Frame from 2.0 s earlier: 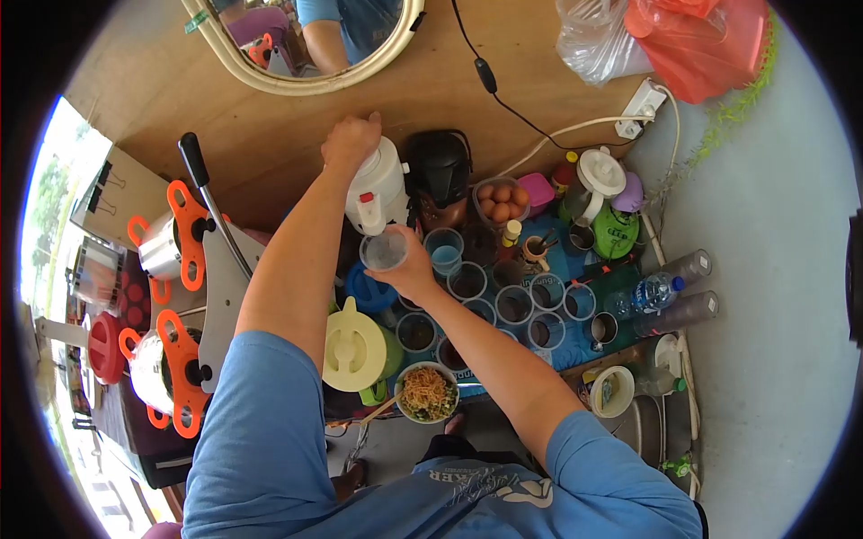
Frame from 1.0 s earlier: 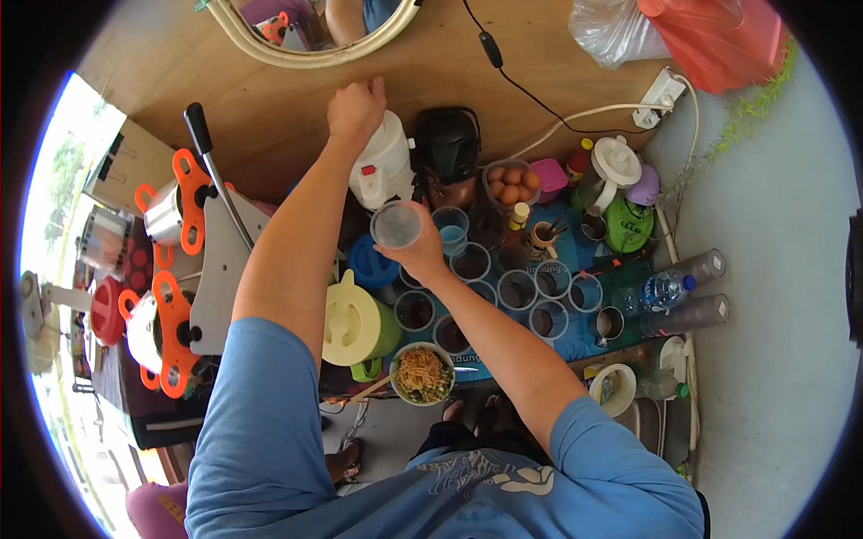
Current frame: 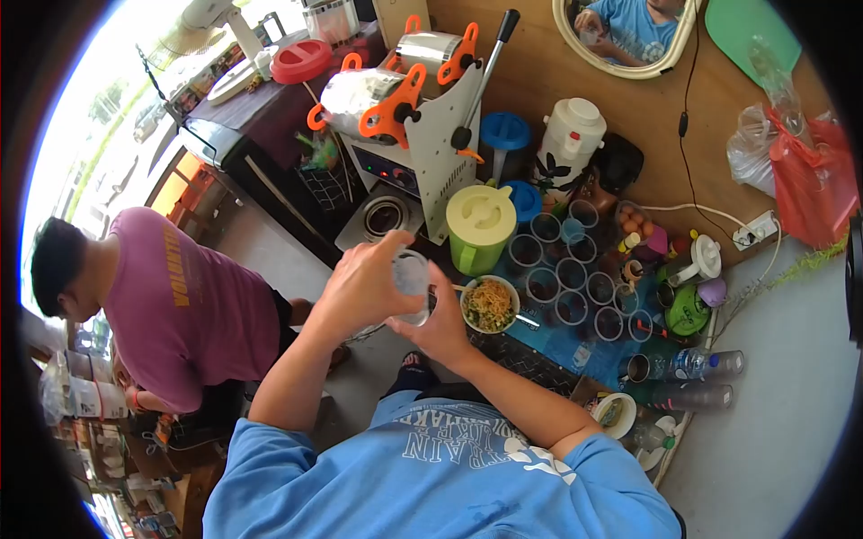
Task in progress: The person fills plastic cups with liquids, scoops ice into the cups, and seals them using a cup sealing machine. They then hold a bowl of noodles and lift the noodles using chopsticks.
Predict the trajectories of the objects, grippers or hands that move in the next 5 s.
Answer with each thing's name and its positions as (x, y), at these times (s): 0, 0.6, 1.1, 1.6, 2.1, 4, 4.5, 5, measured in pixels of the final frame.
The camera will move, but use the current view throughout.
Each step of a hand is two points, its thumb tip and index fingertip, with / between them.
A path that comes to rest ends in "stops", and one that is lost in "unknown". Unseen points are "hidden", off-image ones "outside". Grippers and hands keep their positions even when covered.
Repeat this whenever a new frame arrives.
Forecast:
clear plastic cup of water: (410, 280) (373, 194) (338, 172) hidden hidden hidden hidden (371, 197)
sealing machine sliding metal cup tray: (380, 221) (380, 221) (380, 221) (397, 209) (350, 194) (350, 194) (399, 207) (385, 223)
left hand: (417, 297)/(407, 244) (375, 211)/(373, 176) (339, 149)/(334, 148) (410, 65)/(408, 69) (367, 87)/(361, 92) (387, 57)/(380, 70) (388, 59)/(382, 72) (368, 190)/(365, 175)
right hand: (392, 318)/(427, 268) (357, 262)/(359, 263) (376, 249)/(377, 248) (395, 204)/(393, 202) (386, 10)/(398, 13) (355, 184)/(369, 194) (399, 223)/(400, 217) (363, 266)/(371, 259)

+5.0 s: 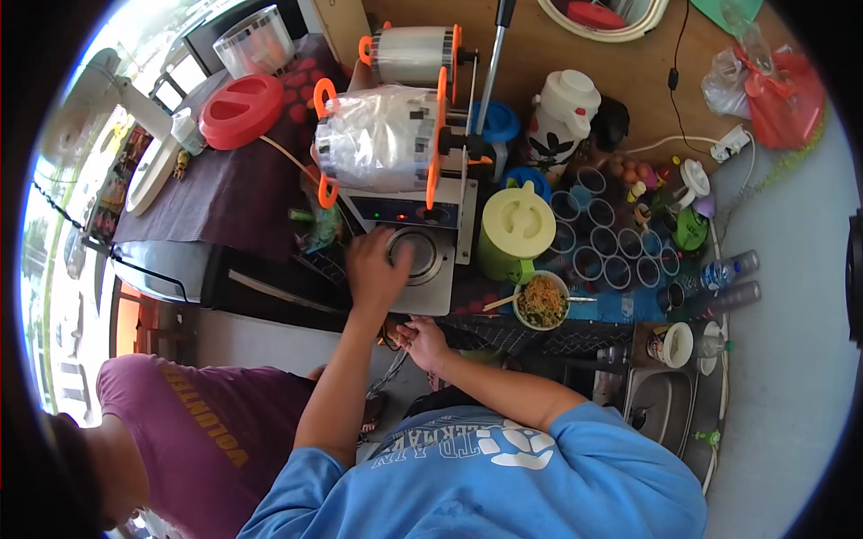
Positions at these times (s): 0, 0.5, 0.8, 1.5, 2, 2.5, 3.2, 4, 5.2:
clear plastic cup of water: (411, 253) (404, 263) (209, 319) (153, 175) (157, 183) hidden hidden hidden hidden
plastic cup of brown tea: (646, 271) (646, 271) (646, 271) (646, 271) (646, 271) (646, 271) (652, 275) (701, 389) outside
red ice bucket lid: hidden hidden hidden hidden hidden hidden (786, 402) (786, 402) outside
left hand: (404, 247)/(391, 230) (413, 281)/(385, 250) (196, 305)/(162, 271) (136, 141)/(131, 136) (134, 163)/(116, 151) (300, 245)/(295, 241) (650, 292)/(654, 282) (700, 394)/(706, 397) outside
right hand: (408, 324)/(410, 311) (402, 373)/(395, 370) outside (818, 391)/(814, 399) (764, 453)/(759, 464) (773, 465)/(769, 478) (798, 427)/(803, 416) (730, 483)/(723, 469) outside

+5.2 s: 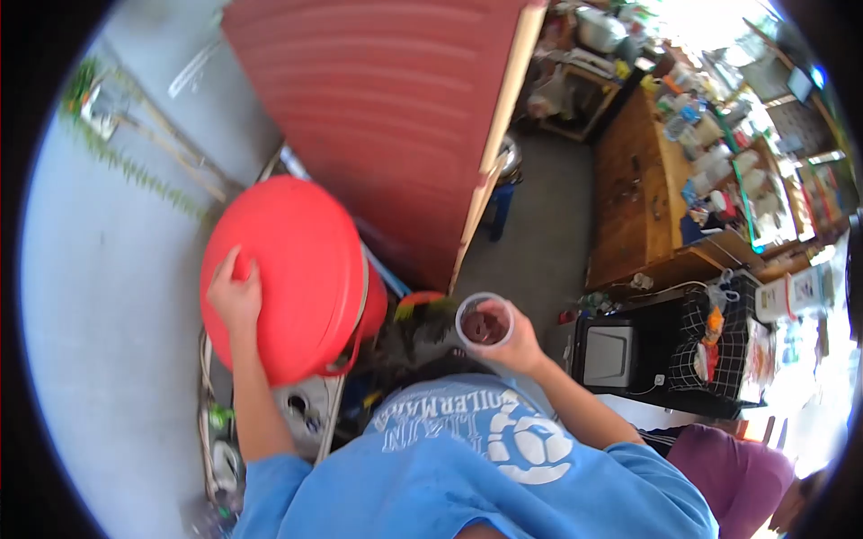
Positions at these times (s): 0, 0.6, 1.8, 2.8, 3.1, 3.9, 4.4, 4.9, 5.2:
plastic cup of brown tea: (485, 323) (495, 323) (485, 381) (486, 382) (470, 352) (257, 258) (245, 265) (246, 257) (246, 244)
red ice bucket lid: (283, 276) (359, 305) (382, 304) stops
pink ice scoop: hidden (299, 300) (302, 307) (328, 303) (350, 282) (216, 242) (205, 256) (201, 230) (198, 217)
left hand: (251, 263)/(237, 248) (349, 286)/(350, 274) (298, 284)/(298, 282) (307, 306)/(307, 304) (325, 284)/(326, 282) (195, 264)/(195, 257) (164, 274)/(167, 272) (155, 237)/(157, 241) (150, 222)/(151, 228)
right hand: (472, 349)/(482, 310) (464, 342)/(493, 311) (457, 387)/(493, 362) (459, 385)/(498, 363) (433, 374)/(498, 320) (236, 280)/(257, 217) (233, 292)/(237, 244) (231, 275)/(240, 229) (231, 266)/(240, 219)

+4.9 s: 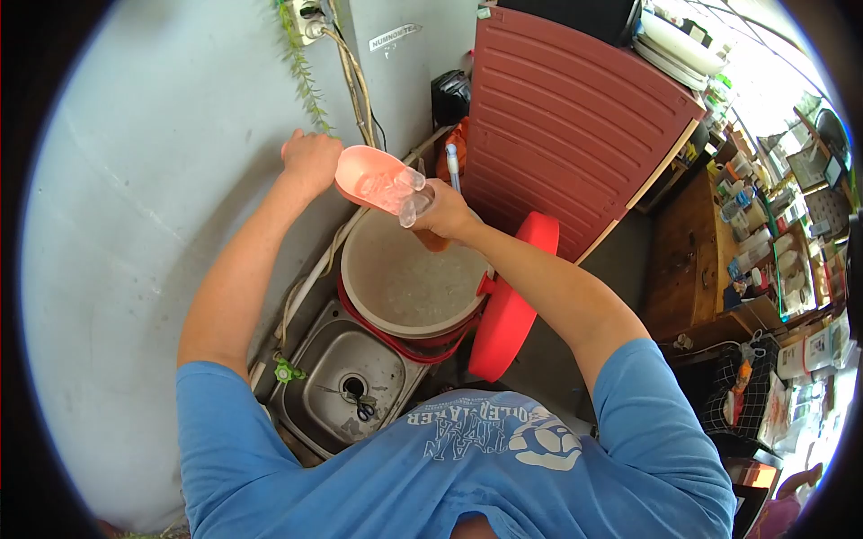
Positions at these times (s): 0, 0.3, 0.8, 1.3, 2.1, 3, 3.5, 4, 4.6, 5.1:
plastic cup of brown tea: (423, 216) (428, 205) (436, 201) (491, 190) (702, 473) outside outside hidden hidden hidden
pink ice scoop: (374, 178) (383, 163) (382, 164) (393, 223) hidden hidden hidden hidden hidden hidden
left hand: (327, 161)/(325, 166) (337, 142)/(333, 149) (333, 162)/(331, 165) (362, 243)/(350, 232) (703, 499)/(736, 480) outside outside unknown
right hand: (405, 226)/(420, 191) (410, 217)/(422, 183) (419, 211)/(436, 175) (481, 210)/(510, 167) (708, 473)/(727, 481) outside outside outside unknown

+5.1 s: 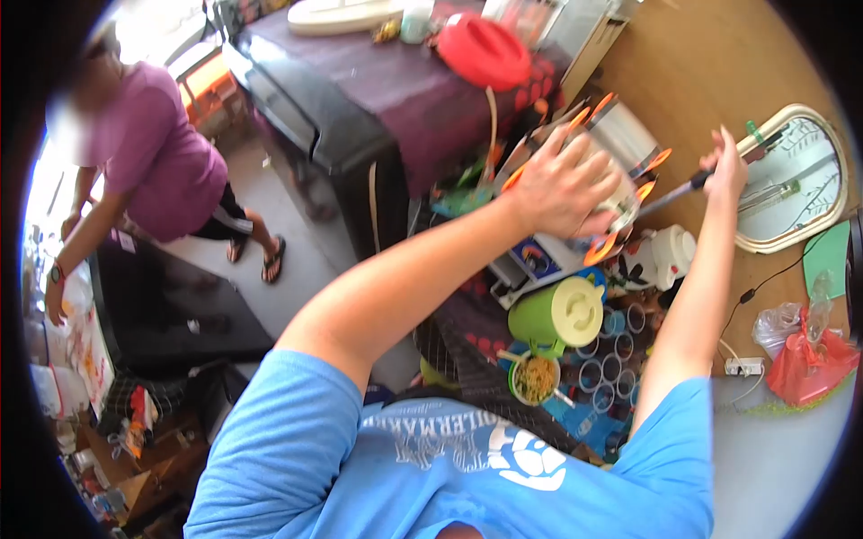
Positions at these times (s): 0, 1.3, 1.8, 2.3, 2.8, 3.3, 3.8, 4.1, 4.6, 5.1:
plastic cup of brown tea: hidden hidden hidden (494, 261) (481, 276) (450, 226) (350, 11) (355, 8) (379, 15) (379, 15)
sealing machine sliding metal cup tray: (507, 275) (507, 275) (502, 271) (487, 270) (479, 286) stops
left hand: (610, 214)/(613, 175) (653, 173)/(619, 171) (654, 171)/(620, 170) (642, 183)/(624, 182) (483, 300)/(492, 267) (460, 209)/(454, 152) outside outside (520, 411)/(529, 398) (506, 365)/(506, 353)
right hand: (726, 131)/(716, 139) (723, 132)/(711, 131) (481, 279)/(478, 270) (458, 301)/(461, 296) (435, 323)/(438, 318) (450, 324)/(442, 317) (439, 361)/(431, 353) (452, 409)/(443, 402) (512, 433)/(503, 424) (541, 409)/(542, 386)

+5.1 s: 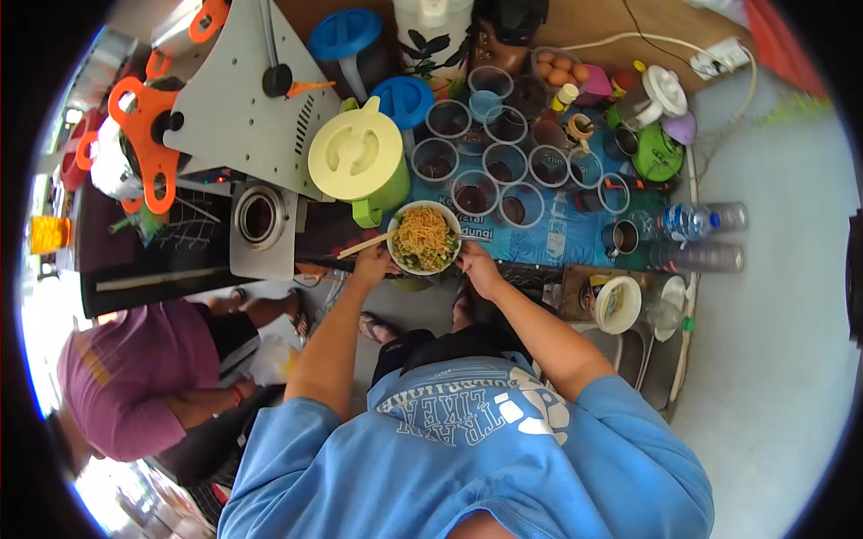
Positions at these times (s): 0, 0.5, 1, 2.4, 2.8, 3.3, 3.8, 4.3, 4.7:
bowl of noodles: (425, 239) (423, 241) (412, 280) (303, 377) (262, 395) (243, 430) (259, 412) (292, 392) (327, 391)
wooden chopsticks: (367, 244) (365, 249) (343, 298) (250, 460) (236, 499) outside (188, 502) outside outside
left hand: (389, 249)/(388, 234) (395, 250)/(398, 239) (382, 290)/(384, 272) (286, 414)/(271, 379) (255, 458)/(238, 429) (229, 494)/(212, 484) (184, 442)/(207, 462) (201, 489)/(207, 496) (298, 471)/(270, 466)
right hand: (463, 266)/(452, 237) (464, 262)/(448, 231) (468, 297)/(447, 263) (329, 372)/(294, 335) (270, 373)/(240, 371) (243, 412)/(220, 405) (270, 358)/(236, 374) (333, 336)/(277, 342) (380, 331)/(317, 337)

